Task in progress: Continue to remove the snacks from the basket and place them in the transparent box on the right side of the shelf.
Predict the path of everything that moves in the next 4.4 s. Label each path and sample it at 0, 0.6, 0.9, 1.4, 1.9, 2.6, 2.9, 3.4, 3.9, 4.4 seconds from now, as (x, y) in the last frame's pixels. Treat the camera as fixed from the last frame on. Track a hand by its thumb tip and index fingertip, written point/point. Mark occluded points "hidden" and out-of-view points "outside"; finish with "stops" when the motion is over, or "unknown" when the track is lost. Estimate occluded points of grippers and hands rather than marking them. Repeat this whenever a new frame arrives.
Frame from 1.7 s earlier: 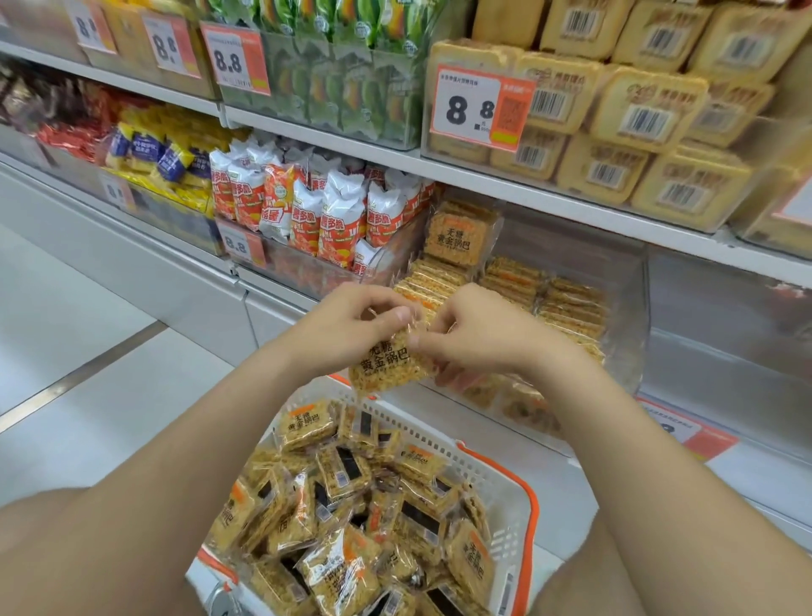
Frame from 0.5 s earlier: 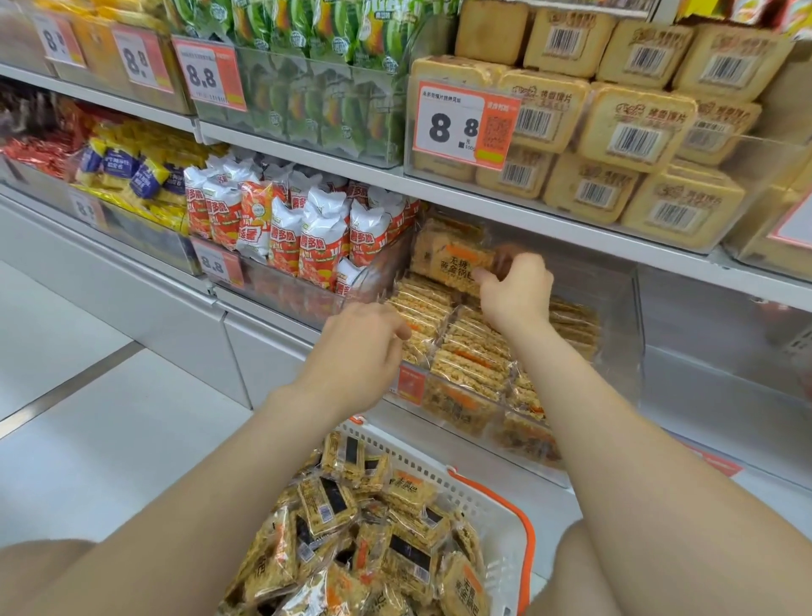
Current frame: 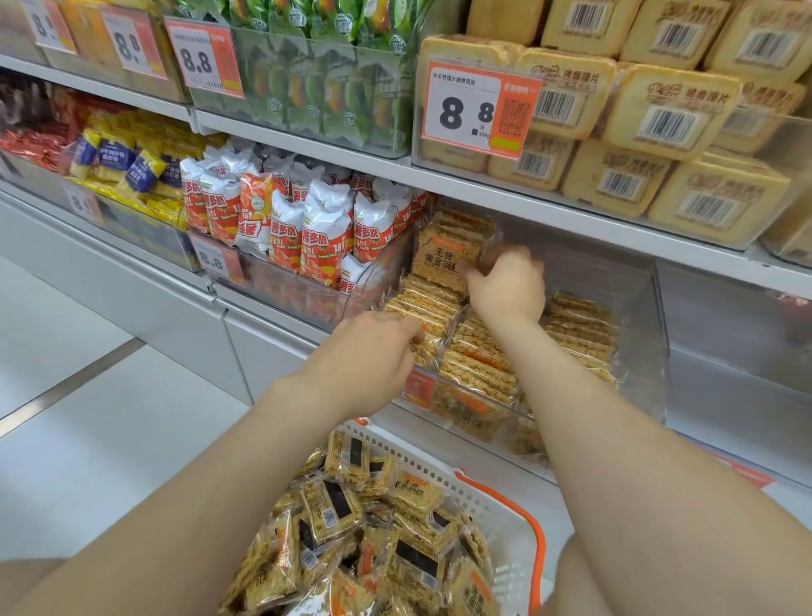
wrapped golden rice cracker packet: hidden hidden hidden hidden hidden (374, 406) (412, 327) (414, 323) (449, 273) (439, 265)
left hand: (405, 339)/(419, 338) (369, 341)/(358, 351) (295, 436)/(305, 437) (298, 498)/(331, 479) (344, 447)/(324, 446) (374, 304)/(382, 333) (377, 275)/(394, 310) (377, 267)/(394, 291) (423, 324)/(413, 290) (433, 318)/(419, 284)
right hand: (462, 256)/(492, 265) (413, 302)/(399, 293) (368, 430)/(371, 445) (357, 431)/(364, 436) (398, 422)/(401, 433) (372, 377)/(371, 369) (440, 299)/(430, 306) (419, 325)/(429, 305) (454, 270)/(488, 254) (440, 274)/(477, 268)

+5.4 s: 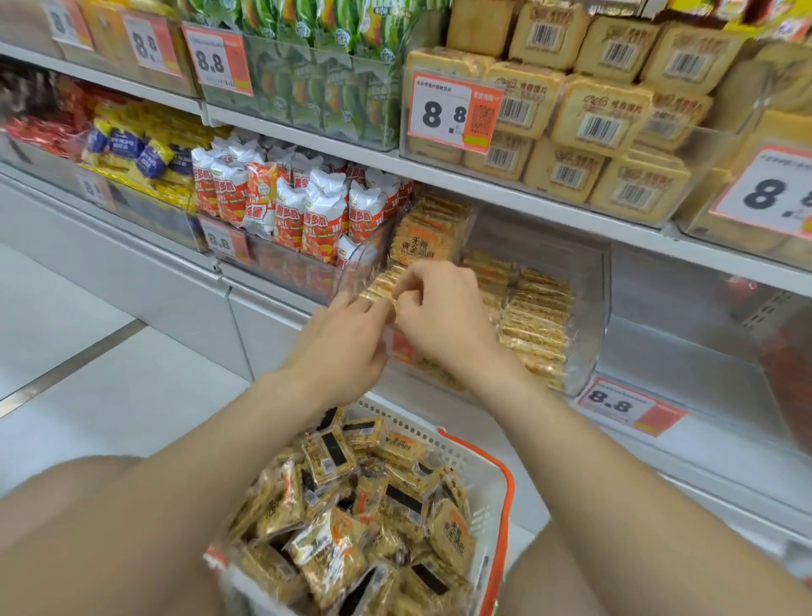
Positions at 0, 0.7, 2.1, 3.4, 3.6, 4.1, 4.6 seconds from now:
wrapped golden rice cracker packet: (329, 554) (344, 567) (431, 366) (408, 257) stops
left hand: (377, 343)/(381, 330) (300, 565)/(355, 521) (384, 341)/(392, 329) (365, 326)/(388, 304) (368, 321)/(389, 300) (314, 387)/(317, 381) (246, 471)/(250, 473)
right hand: (417, 296)/(394, 300) (433, 561)/(418, 558) (460, 352)/(473, 326) (440, 268)/(429, 230) (437, 265)/(429, 229) (361, 359)/(357, 372) (299, 442)/(291, 449)

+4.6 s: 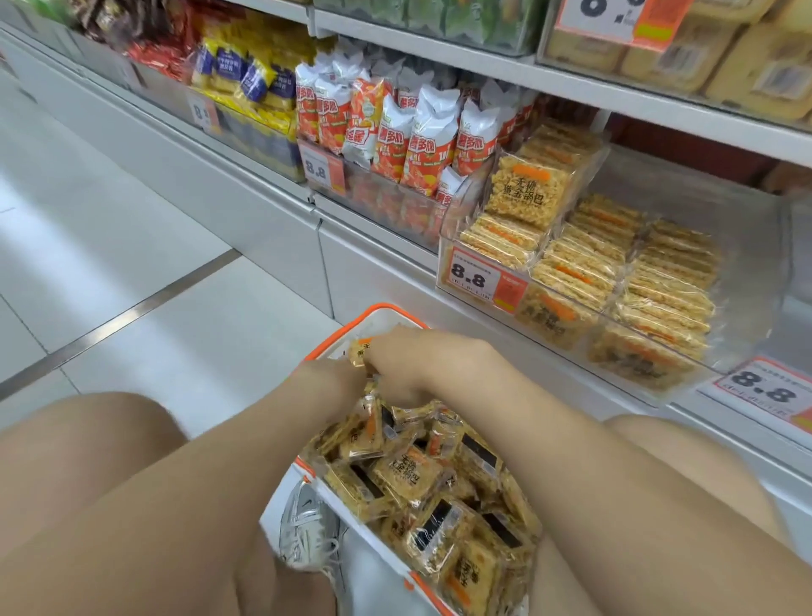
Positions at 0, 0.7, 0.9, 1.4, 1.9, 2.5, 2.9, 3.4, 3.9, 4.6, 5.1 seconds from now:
wrapped golden rice cracker packet: hidden hidden (427, 357) (515, 236) (546, 203) (524, 193) stops
left hand: (336, 395)/(339, 398) (384, 357)/(393, 365) (436, 304)/(441, 318) (468, 198)/(457, 177) (477, 212)/(497, 192) (448, 267)/(481, 254) (454, 268)/(484, 256) (418, 305)/(420, 293) (360, 410)/(375, 384) (417, 384)/(411, 369) (472, 292)/(484, 282)
right hand: (393, 375)/(384, 381) (435, 337)/(440, 342) (462, 322)/(473, 316) (541, 235)/(550, 247) (570, 210)/(586, 224) (542, 202)/(572, 177) (536, 199)/(568, 198) (463, 285)/(464, 293) (421, 334)/(429, 337) (447, 319)/(436, 315) (464, 304)/(474, 299)

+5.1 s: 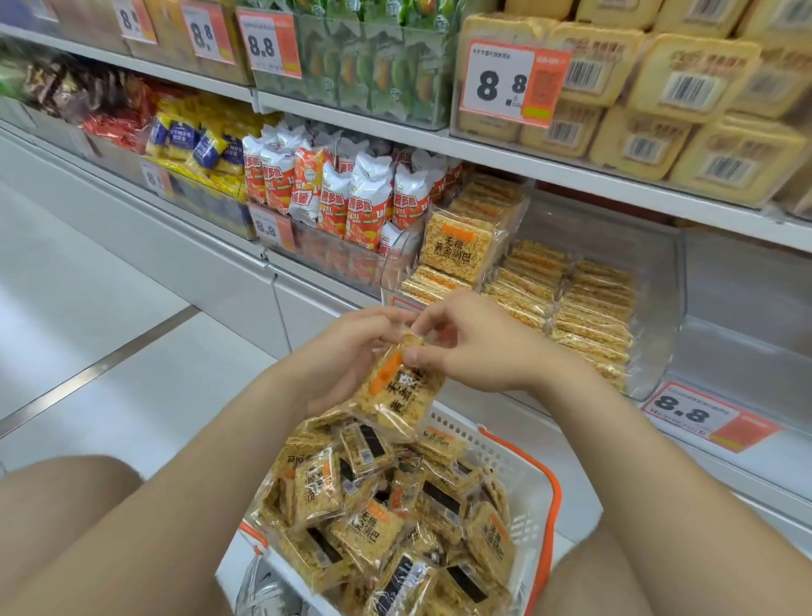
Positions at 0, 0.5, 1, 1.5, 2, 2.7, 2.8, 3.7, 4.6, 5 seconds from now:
wrapped golden rice cracker packet: (398, 387) (436, 299) (467, 249) (448, 255) (449, 250) (449, 250) (449, 250) (449, 250) (449, 250) hidden
wrapped golden rice cracker packet: (337, 401) (337, 401) (337, 401) (337, 401) (337, 401) (344, 398) (345, 397) (377, 404) (439, 282) (455, 251)
left hand: (406, 340)/(421, 329) (397, 268)/(411, 275) (391, 303)/(410, 271) (390, 309)/(412, 294) (374, 301)/(381, 283) (326, 406)/(325, 404) (329, 413)/(329, 400) (369, 445)/(380, 383) (426, 312)/(410, 223) (410, 295)/(403, 225)
right hand: (399, 352)/(410, 347) (468, 284)/(469, 294) (500, 246)/(506, 261) (464, 256)/(486, 267) (416, 266)/(432, 298) (393, 374)/(401, 377) (393, 378)/(401, 381) (416, 365)/(421, 368) (471, 269)/(474, 257) (484, 251)/(491, 228)

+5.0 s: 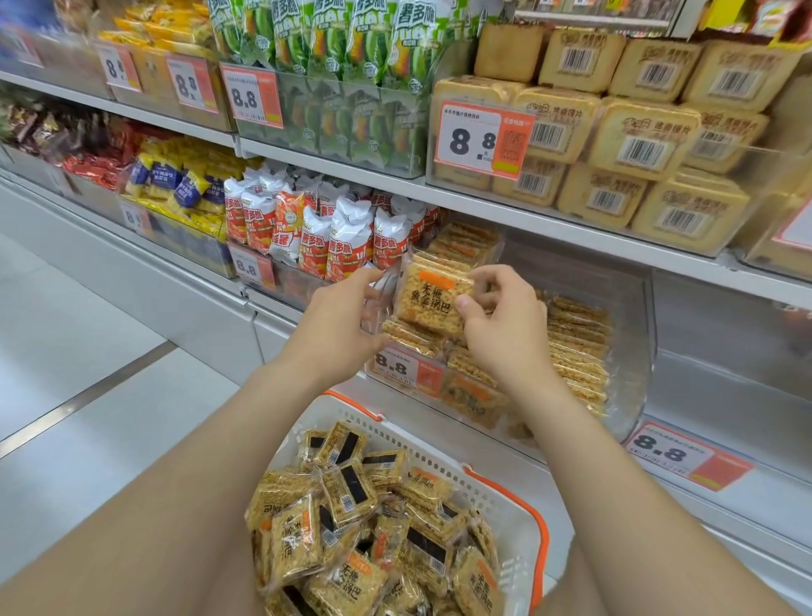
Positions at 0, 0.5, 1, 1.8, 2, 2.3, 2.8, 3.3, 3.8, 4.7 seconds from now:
wrapped golden rice cracker packet: (433, 296) (424, 304) (409, 306) (420, 309) (420, 309) (420, 309) (420, 309) (420, 309) (420, 309) hidden
wrapped golden rice cracker packet: (294, 539) (294, 539) (294, 539) hidden hidden hidden (363, 430) (385, 367) (396, 336) (404, 313)
left hand: (390, 338)/(381, 269) (378, 352)/(400, 290) (380, 351)/(380, 331) (295, 541)/(342, 516) (292, 588)/(326, 539) (300, 561)/(309, 530) (333, 432)/(360, 419) (357, 366)/(374, 351) (355, 337)/(347, 306) (383, 338)/(367, 303)
right hand: (461, 295)/(467, 273) (449, 298)/(460, 276) (423, 310)/(417, 295) (380, 458)/(380, 468) (375, 461)/(366, 463) (368, 464)/(363, 458) (416, 401)/(420, 416) (396, 367)/(407, 394) (422, 328)/(426, 314) (431, 316)/(436, 286)

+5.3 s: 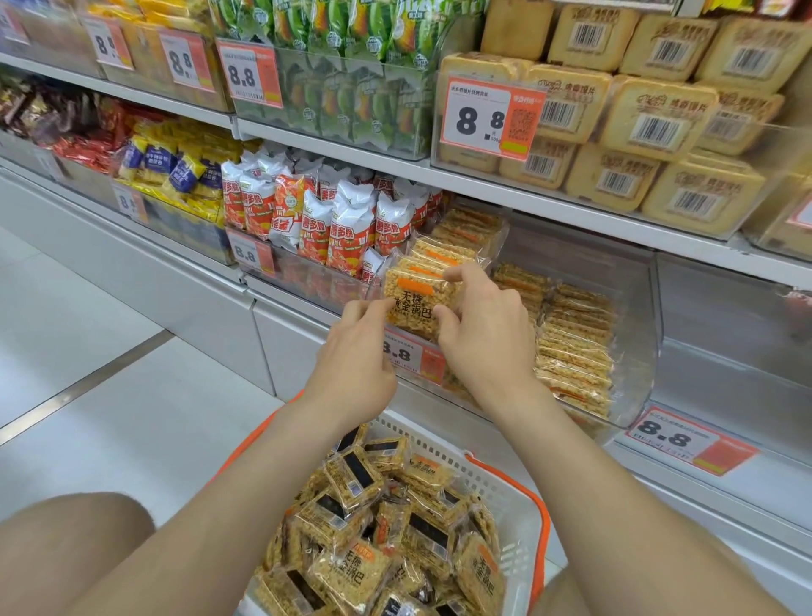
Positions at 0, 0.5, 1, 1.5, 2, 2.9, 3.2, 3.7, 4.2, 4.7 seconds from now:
wrapped golden rice cracker packet: hidden hidden hidden hidden (387, 484) (429, 411) (494, 324) (536, 268) (536, 255) (529, 252)
left hand: (381, 359)/(392, 296) (380, 349)/(391, 315) (357, 491)/(371, 475) (344, 508)/(383, 487) (360, 466)/(373, 464) (429, 345)/(434, 359) (441, 314)/(447, 274) (484, 312)/(481, 258) (477, 290)/(479, 261) (478, 296)/(480, 262)
right hand: (437, 299)/(447, 268) (454, 305)/(457, 276) (424, 450)/(413, 456) (424, 449)/(410, 445) (431, 447)/(422, 446) (452, 412)/(454, 383) (520, 322)/(523, 293) (558, 291)/(622, 266) (566, 270)/(585, 248) (532, 298)/(532, 263)

